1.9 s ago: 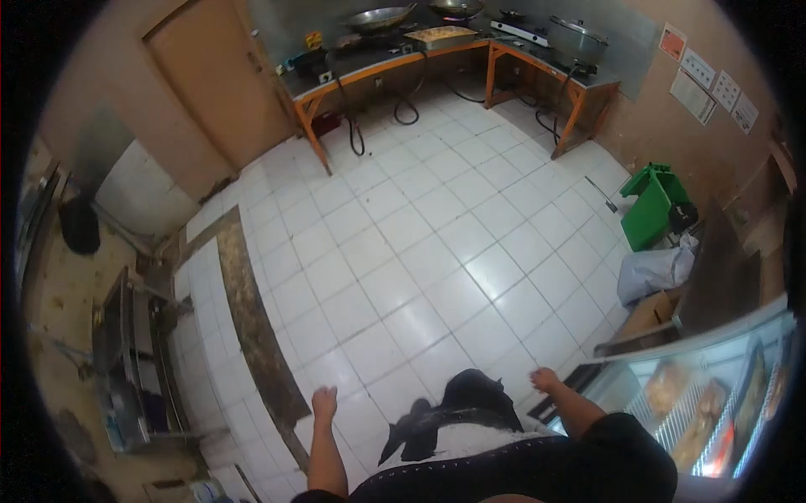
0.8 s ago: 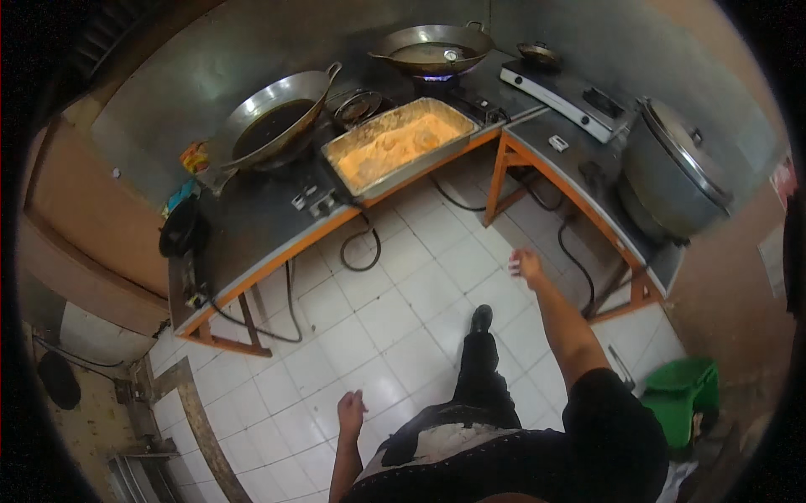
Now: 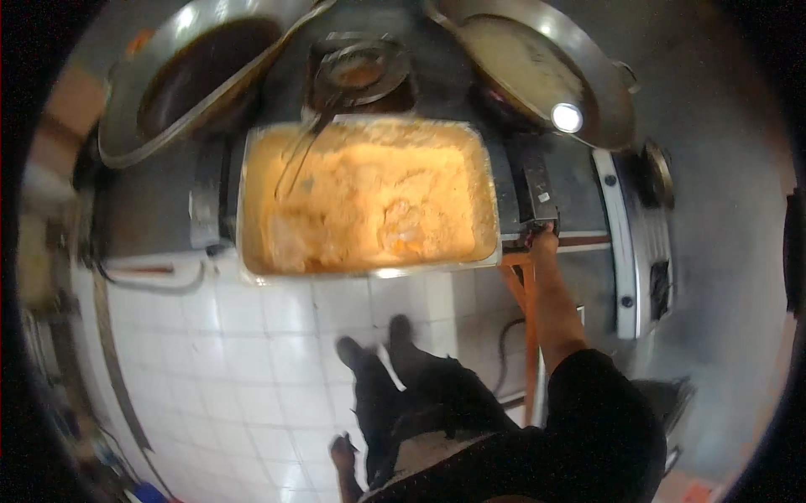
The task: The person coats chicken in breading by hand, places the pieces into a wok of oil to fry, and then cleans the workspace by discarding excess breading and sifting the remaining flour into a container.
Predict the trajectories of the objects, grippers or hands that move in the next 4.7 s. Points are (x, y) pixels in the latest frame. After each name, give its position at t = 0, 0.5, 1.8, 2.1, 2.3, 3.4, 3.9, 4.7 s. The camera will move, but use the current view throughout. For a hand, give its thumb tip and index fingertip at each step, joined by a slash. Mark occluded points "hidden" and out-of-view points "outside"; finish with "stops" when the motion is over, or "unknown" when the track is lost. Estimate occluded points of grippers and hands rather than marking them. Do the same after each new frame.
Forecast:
left hand: (346, 436)/(350, 448) (373, 437)/(378, 449) (302, 245)/(324, 235) (295, 236)/(324, 232) (308, 229)/(325, 220) (423, 256)/(417, 251) (373, 253)/(369, 231) (324, 213)/(327, 202)
right hand: (552, 221)/(536, 228) (551, 227)/(541, 233) (311, 258)/(318, 247) (301, 282)/(300, 271) (298, 317)/(293, 305) (434, 205)/(403, 207) (446, 229)/(448, 207) (381, 215)/(378, 215)

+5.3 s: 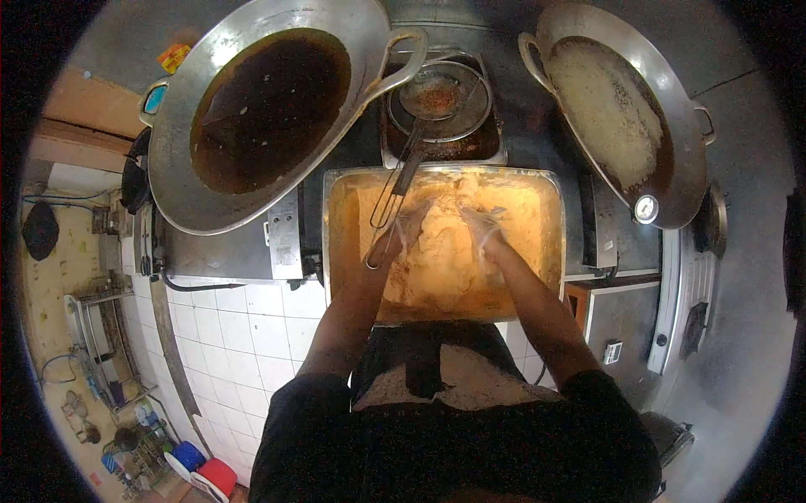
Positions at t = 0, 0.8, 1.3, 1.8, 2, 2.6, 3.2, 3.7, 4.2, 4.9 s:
breaded chicken piece: hidden hidden hidden hidden hidden (496, 230) (508, 280) (536, 264) (547, 261) (549, 273)
left hand: (429, 210)/(434, 197) (400, 264)/(407, 227) (387, 237)/(376, 221) (368, 228)/(364, 217) (370, 196)/(383, 193) (380, 255)/(372, 237) (499, 277)/(509, 256) (480, 210)/(479, 200) (528, 258)/(532, 247) (503, 254)/(501, 236)
right hand: (462, 209)/(467, 209) (450, 262)/(441, 236) (478, 226)/(480, 227) (474, 223)/(485, 207) (466, 190)/(474, 181) (497, 231)/(508, 220) (517, 259)/(496, 260) (554, 246)/(529, 237) (554, 234)/(537, 224) (560, 252)/(543, 244)

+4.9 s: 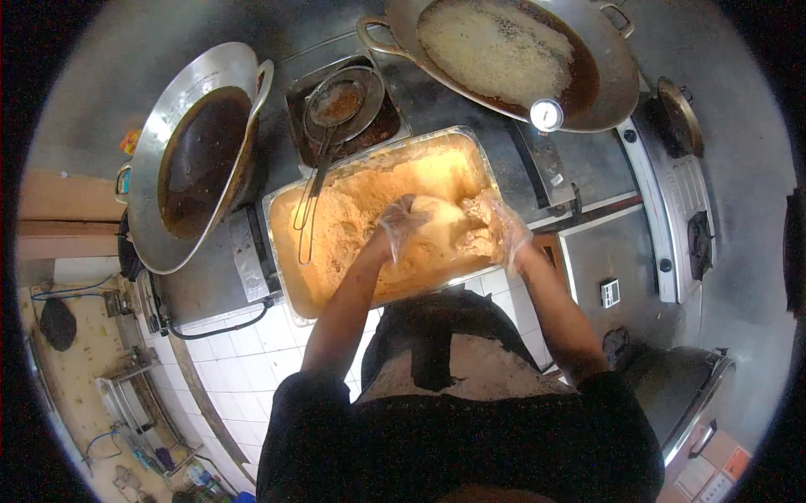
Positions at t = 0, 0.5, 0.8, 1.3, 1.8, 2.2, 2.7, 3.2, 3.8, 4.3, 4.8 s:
breaded chicken piece: (480, 224) (475, 229) (480, 236) (481, 225) (439, 203) (448, 245) (458, 261) (537, 54) (532, 22) (524, 39) (524, 39)
left hand: (435, 222)/(432, 206) (428, 209)/(420, 191) (458, 229)/(446, 224) (423, 208)/(420, 190) (379, 200)/(374, 185) (325, 190)/(318, 182) (320, 209)/(316, 196) (315, 279)/(306, 267) (318, 309)/(324, 302) (329, 273)/(319, 264) (361, 236)/(358, 221)
right hand: (492, 201)/(475, 199) (487, 215)/(476, 203) (502, 215)/(495, 204) (466, 208)/(467, 204) (436, 214)/(447, 203) (446, 257)/(460, 247) (463, 272)/(468, 263) (548, 39)/(531, 28) (520, 8)/(526, 18) outside (383, 217)/(389, 212)

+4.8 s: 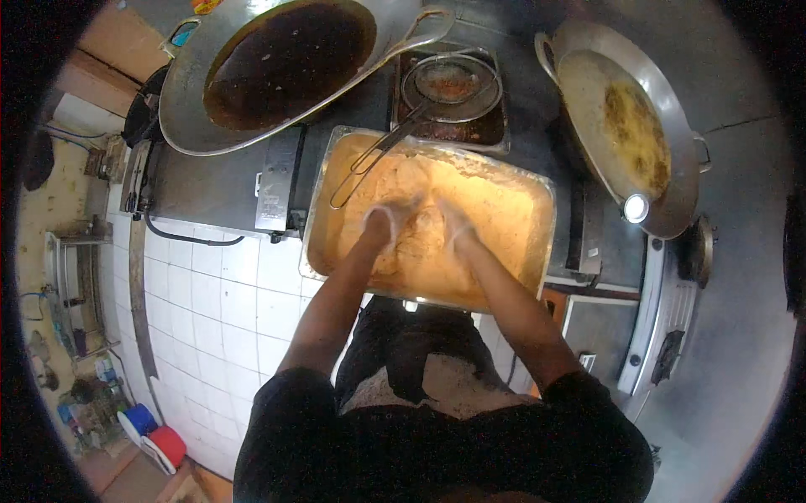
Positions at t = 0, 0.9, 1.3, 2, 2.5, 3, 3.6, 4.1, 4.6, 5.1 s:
breaded chicken piece: hidden hidden (440, 217) (453, 241) (500, 278) (497, 261) (499, 247) (492, 234) (501, 262) (519, 268)
left hand: (403, 216)/(406, 200) (401, 215)/(399, 204) (435, 222)/(439, 208) (441, 202)/(454, 174) (493, 213)/(474, 201) (505, 246)/(507, 231) (457, 259)/(450, 239) (435, 238)/(426, 217) (449, 249)/(449, 220) (443, 262)/(458, 252)
right hand: (439, 210)/(440, 208) (453, 219)/(458, 206) (436, 237)/(440, 212) (444, 247)/(444, 234) (524, 256)/(510, 248) (510, 243)/(499, 239) (500, 243)/(503, 236) (496, 244)/(494, 237) (523, 241)/(496, 233) (534, 246)/(517, 241)

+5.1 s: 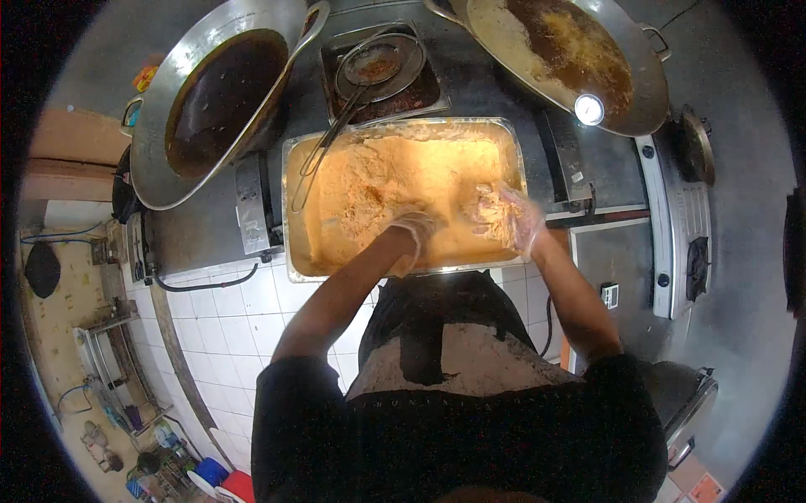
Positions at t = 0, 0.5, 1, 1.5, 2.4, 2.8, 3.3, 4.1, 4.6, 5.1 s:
breaded chicken piece: (495, 215) (503, 220) (466, 202) (473, 181) (454, 244) (480, 239) (564, 53) (540, 44) (540, 44) hidden
left hand: (426, 233)/(439, 220) (436, 241)/(449, 229) (461, 204)/(458, 197) (461, 214)/(469, 193) (376, 202)/(370, 192) (352, 216)/(349, 215) (348, 219)/(346, 218) (343, 227)/(333, 223) (382, 204)/(386, 179) (358, 171)/(354, 161)
right hand: (502, 189)/(485, 190) (523, 192)/(498, 194) (471, 175)/(463, 170) (495, 162)/(483, 159) (463, 250)/(469, 245) (479, 263)/(472, 252) (600, 44)/(564, 33) outside (432, 184)/(433, 185) (418, 154)/(422, 157)

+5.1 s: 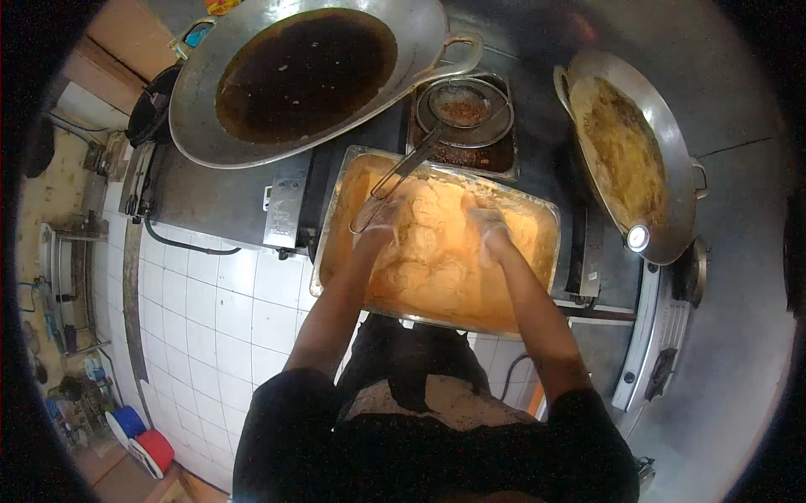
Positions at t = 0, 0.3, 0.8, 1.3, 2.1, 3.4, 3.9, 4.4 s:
breaded chicken piece: hidden hidden (497, 262) (518, 290) (519, 278) (525, 268) (503, 293) (669, 268)
left hand: (410, 201)/(407, 189) (432, 209)/(429, 197) (497, 268)/(507, 245) (422, 241)/(430, 218) (469, 217)/(457, 197) (481, 252)/(476, 241) (417, 253)/(412, 254) (407, 249)/(407, 247)
right hand: (471, 208)/(470, 209) (466, 214)/(466, 211) (513, 240)/(491, 234) (546, 270)/(526, 264) (540, 266)/(527, 253) (534, 266)/(523, 255) (499, 328)/(495, 308) (688, 287)/(665, 260)

